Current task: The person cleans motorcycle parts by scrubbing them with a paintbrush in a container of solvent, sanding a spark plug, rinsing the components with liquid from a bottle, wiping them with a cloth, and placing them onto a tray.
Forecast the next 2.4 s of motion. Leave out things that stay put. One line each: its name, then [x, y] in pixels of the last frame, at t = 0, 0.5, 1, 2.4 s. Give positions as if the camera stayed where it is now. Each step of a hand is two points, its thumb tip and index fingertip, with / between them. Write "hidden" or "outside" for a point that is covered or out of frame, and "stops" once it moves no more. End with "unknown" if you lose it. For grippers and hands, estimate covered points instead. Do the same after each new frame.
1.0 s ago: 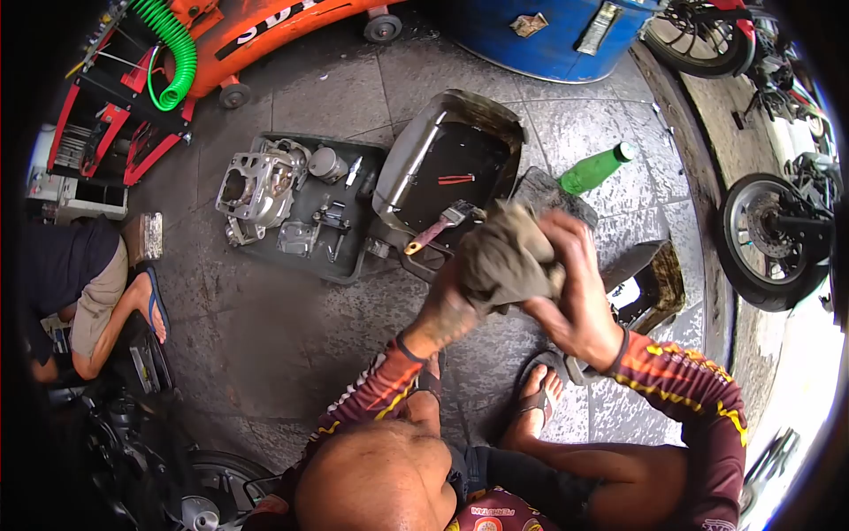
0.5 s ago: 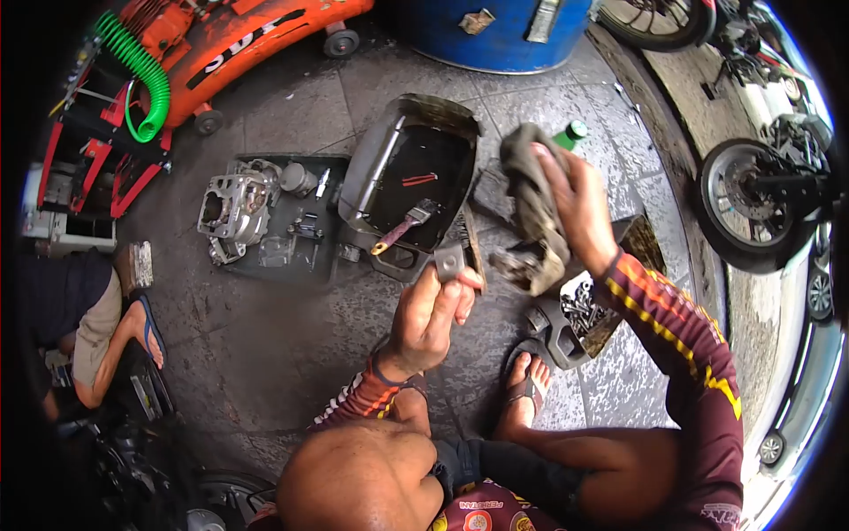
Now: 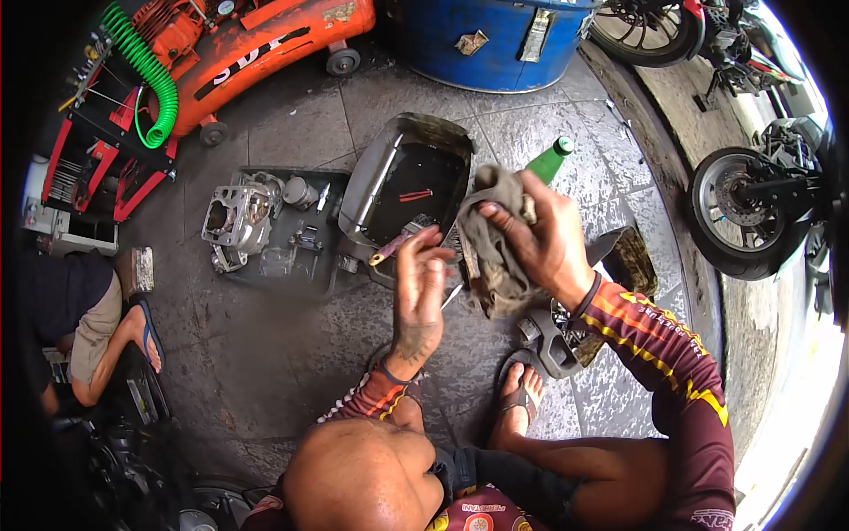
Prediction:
dirty beige cloth rag: [494, 242] [448, 286] [435, 301] [436, 294]
left hand: [438, 265]/[449, 244] [427, 261]/[436, 242] [416, 262]/[421, 267] [402, 257]/[407, 253]
right hand: [484, 218]/[506, 200] [491, 310]/[447, 297] [428, 282]/[432, 257] [442, 277]/[430, 245]

